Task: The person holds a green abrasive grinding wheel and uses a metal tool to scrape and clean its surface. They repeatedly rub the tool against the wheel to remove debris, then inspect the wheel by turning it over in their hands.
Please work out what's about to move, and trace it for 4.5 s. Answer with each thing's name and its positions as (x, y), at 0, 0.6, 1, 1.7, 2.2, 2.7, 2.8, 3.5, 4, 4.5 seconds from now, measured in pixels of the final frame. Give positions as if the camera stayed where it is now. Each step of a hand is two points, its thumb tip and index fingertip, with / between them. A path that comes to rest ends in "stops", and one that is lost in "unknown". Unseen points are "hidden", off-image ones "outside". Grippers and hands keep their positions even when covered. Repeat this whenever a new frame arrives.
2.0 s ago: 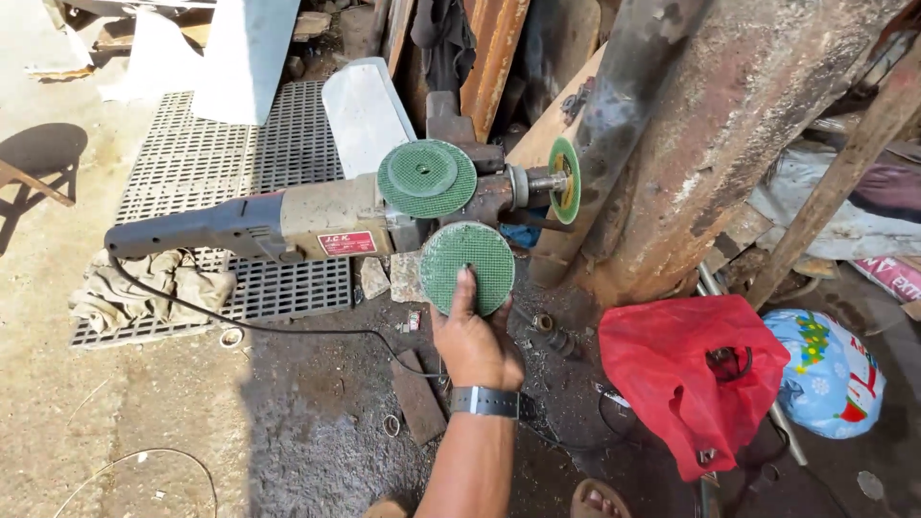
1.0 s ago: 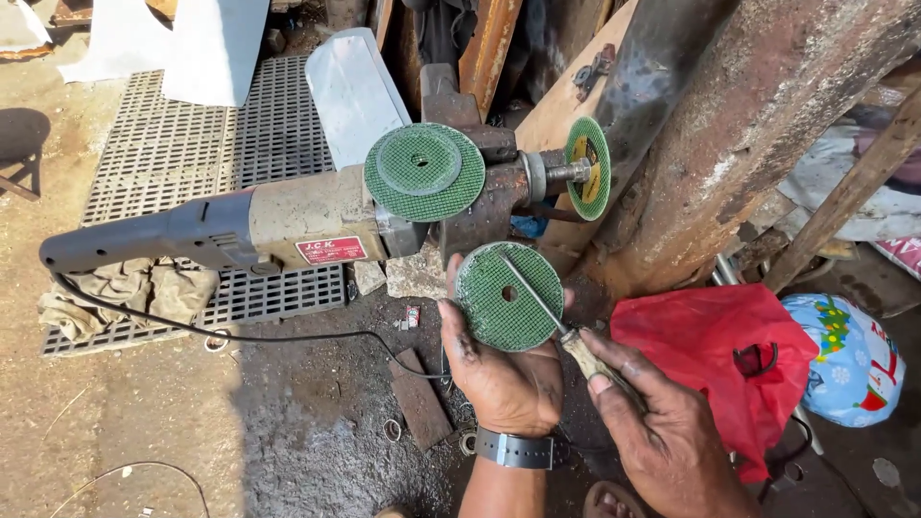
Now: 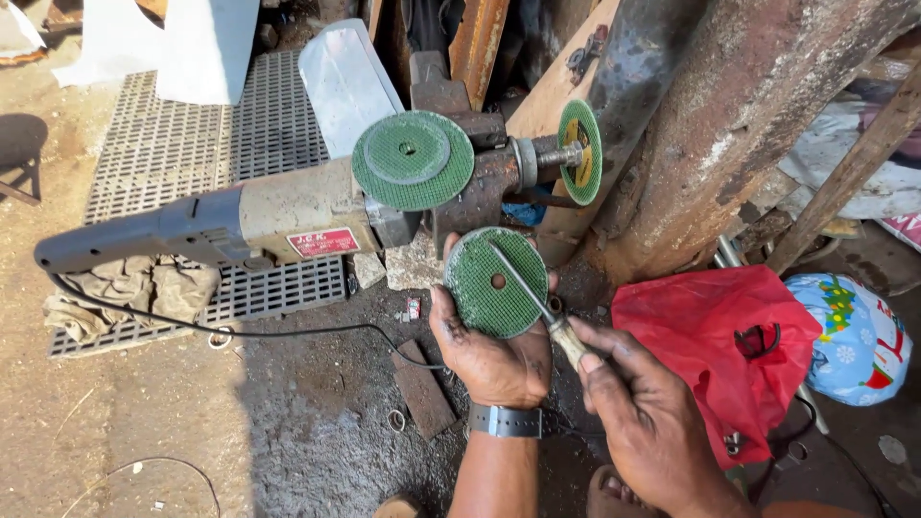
screwdriver with worn cream handle: (555, 324) (546, 319) (535, 315) (545, 319) (539, 321) (549, 328) (549, 324) (550, 316) (548, 321) (535, 331)
left hand: (436, 289)/(456, 238) (438, 289)/(454, 237) (452, 289)/(465, 239) (445, 293)/(459, 240) (457, 292)/(467, 240) (444, 294)/(460, 240) stops
right hand: (591, 362)/(571, 325) (571, 355)/(556, 321) (565, 351)/(549, 317) (577, 355)/(560, 323) (565, 349)/(548, 322) (585, 363)/(565, 331) (582, 357)/(561, 327) (584, 350)/(561, 319) (580, 349)/(559, 315) (562, 353)/(549, 317)

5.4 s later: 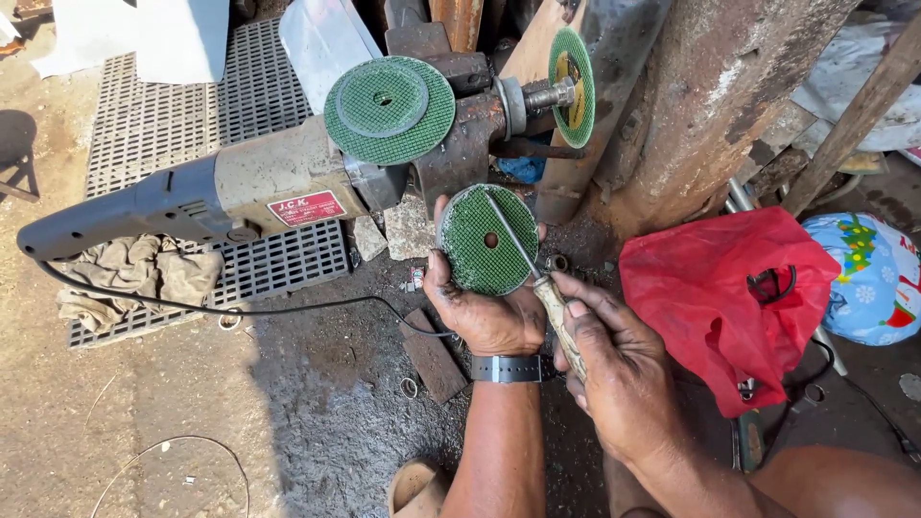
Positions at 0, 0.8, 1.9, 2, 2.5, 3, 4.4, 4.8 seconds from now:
screwdriver with worn cream handle: (541, 281) (543, 276) (544, 272) (543, 272) (541, 274) (542, 274) (537, 270) (564, 273)
right hand: (575, 308)/(555, 276) (579, 307)/(556, 277) (579, 296)/(555, 270) (576, 297)/(553, 270) (573, 296)/(551, 264) (576, 296)/(553, 268) (576, 294)/(547, 267) (601, 295)/(578, 260)

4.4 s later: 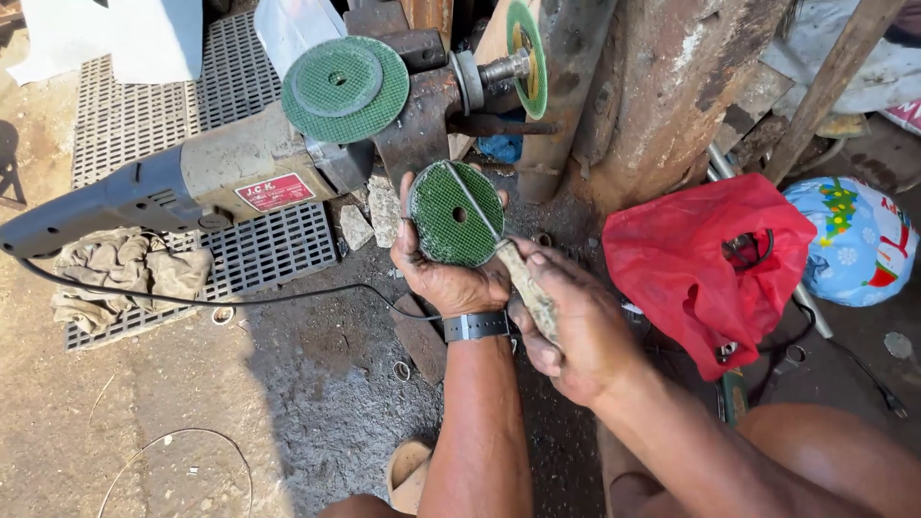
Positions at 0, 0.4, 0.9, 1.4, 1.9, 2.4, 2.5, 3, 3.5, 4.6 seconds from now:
green abrasive grinding wheel: (458, 214) (460, 220) (460, 220) (457, 218) (462, 220) (463, 222) (460, 215) (460, 218) (465, 226) (512, 436)
screwdriver with worn cream handle: (504, 245) (528, 245) (511, 246) (526, 242) (509, 252) (509, 251) (509, 245) (516, 249) (550, 215) (633, 303)
left hand: (410, 231)/(410, 180) (405, 227)/(409, 178) (411, 229)/(411, 178) (404, 233)/(410, 183) (408, 238)/(410, 191) (415, 236)/(410, 189) (413, 234)/(411, 188) (414, 237)/(410, 187) (413, 241)/(413, 189) (454, 380)/(530, 363)
right hand: (541, 266)/(514, 242) (563, 265)/(541, 232) (545, 258)/(523, 232) (564, 264)/(539, 238) (541, 269)/(522, 247) (534, 266)/(517, 243) (539, 272)/(523, 246) (544, 265)/(525, 243) (596, 242)/(564, 227) (603, 343)/(611, 349)

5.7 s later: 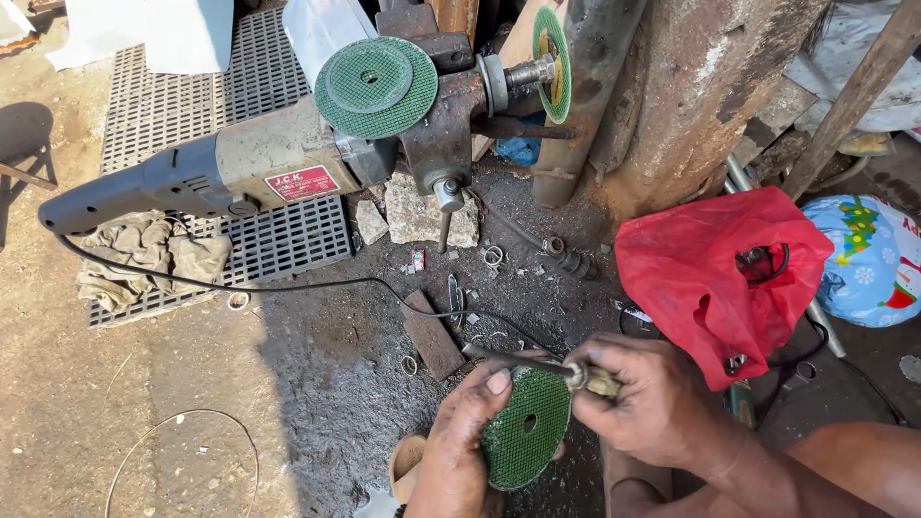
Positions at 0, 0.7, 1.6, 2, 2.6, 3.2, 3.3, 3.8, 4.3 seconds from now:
green abrasive grinding wheel: (527, 423) (516, 422) (520, 424) (555, 412) (495, 233) (496, 208) stops
screwdriver with worn cream handle: (574, 376) (586, 346) (595, 338) (592, 342) (689, 211) (541, 261) (534, 257) (536, 247) (531, 249)
left hand: (505, 382)/(541, 360) (483, 376)/(524, 356) (474, 383)/(527, 357) (499, 381)/(558, 352) (417, 225)/(487, 186) (433, 210)/(488, 170) (434, 210)/(489, 170) (440, 212)/(494, 166) (443, 211)/(494, 169)
right hand: (582, 385)/(572, 381) (562, 378)/(555, 371) (571, 378)/(567, 380) (585, 351)/(585, 355) (662, 262)/(653, 196) (570, 293)/(551, 253) (564, 286)/(543, 251) (571, 272)/(544, 244) (565, 272)/(538, 249)

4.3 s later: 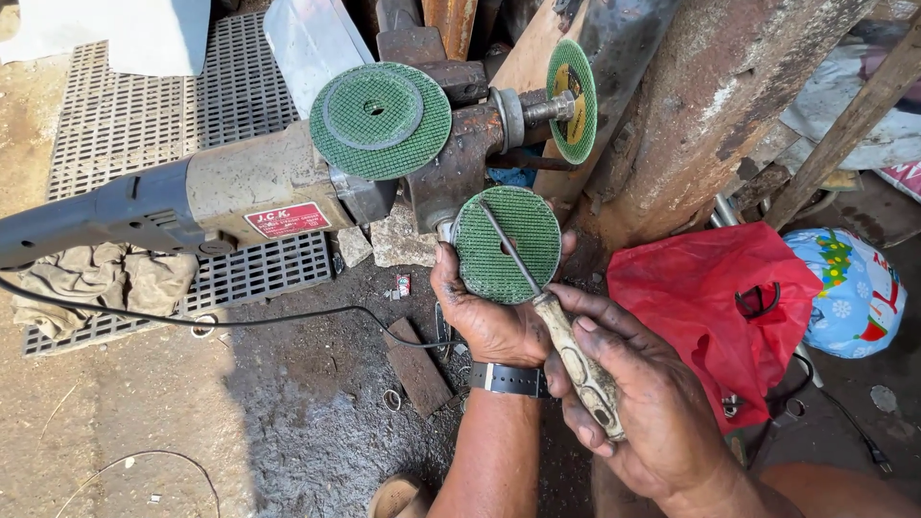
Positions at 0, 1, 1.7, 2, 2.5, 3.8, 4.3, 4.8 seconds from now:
green abrasive grinding wheel: (507, 245) (508, 248) (507, 239) (531, 280) (561, 397) (534, 425) (497, 274) (503, 253)
screwdriver with worn cream handle: (543, 298) (539, 304) (531, 291) (645, 262) (630, 291) (597, 333) (596, 274) (548, 318)
left hand: (445, 252)/(499, 205) (445, 253)/(499, 205) (440, 250)/(494, 216) (462, 274)/(508, 243) (487, 363)/(550, 334) (460, 384)/(506, 377) (470, 275)/(481, 281) (435, 263)/(486, 228)
right hand: (582, 327)/(549, 298) (576, 326)/(545, 301) (556, 312)/(531, 286) (643, 307)/(626, 278) (615, 361)/(623, 315) (589, 397)/(588, 362) (601, 326)/(595, 280) (576, 353)/(556, 309)

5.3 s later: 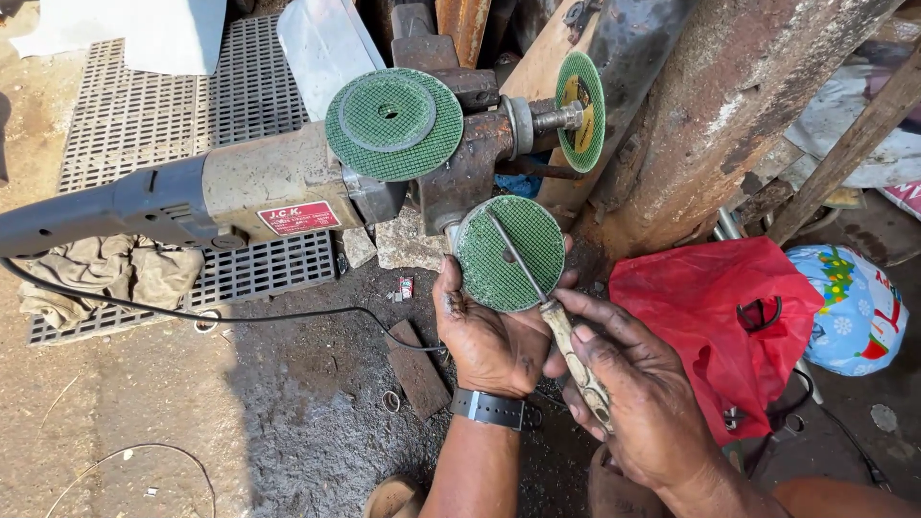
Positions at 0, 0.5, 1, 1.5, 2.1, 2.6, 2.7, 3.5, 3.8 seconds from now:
screwdriver with worn cream handle: (550, 307) (557, 297) (560, 291) (560, 296) (552, 302) (555, 295) (558, 295) (551, 290) (577, 277)
left hand: (449, 264)/(507, 220) (451, 259)/(495, 217) (452, 259)/(502, 216) (449, 249)/(502, 214) (449, 251)/(483, 217) (451, 249)/(492, 214) (452, 248)/(489, 215) (456, 250)/(495, 216) (451, 247)/(500, 214)
right hand: (582, 332)/(560, 295) (587, 323)/(565, 285) (591, 310)/(566, 277) (590, 317)/(566, 284) (584, 325)/(562, 290) (589, 316)/(565, 284) (591, 313)/(568, 282) (577, 310)/(555, 280) (604, 305)/(581, 271)

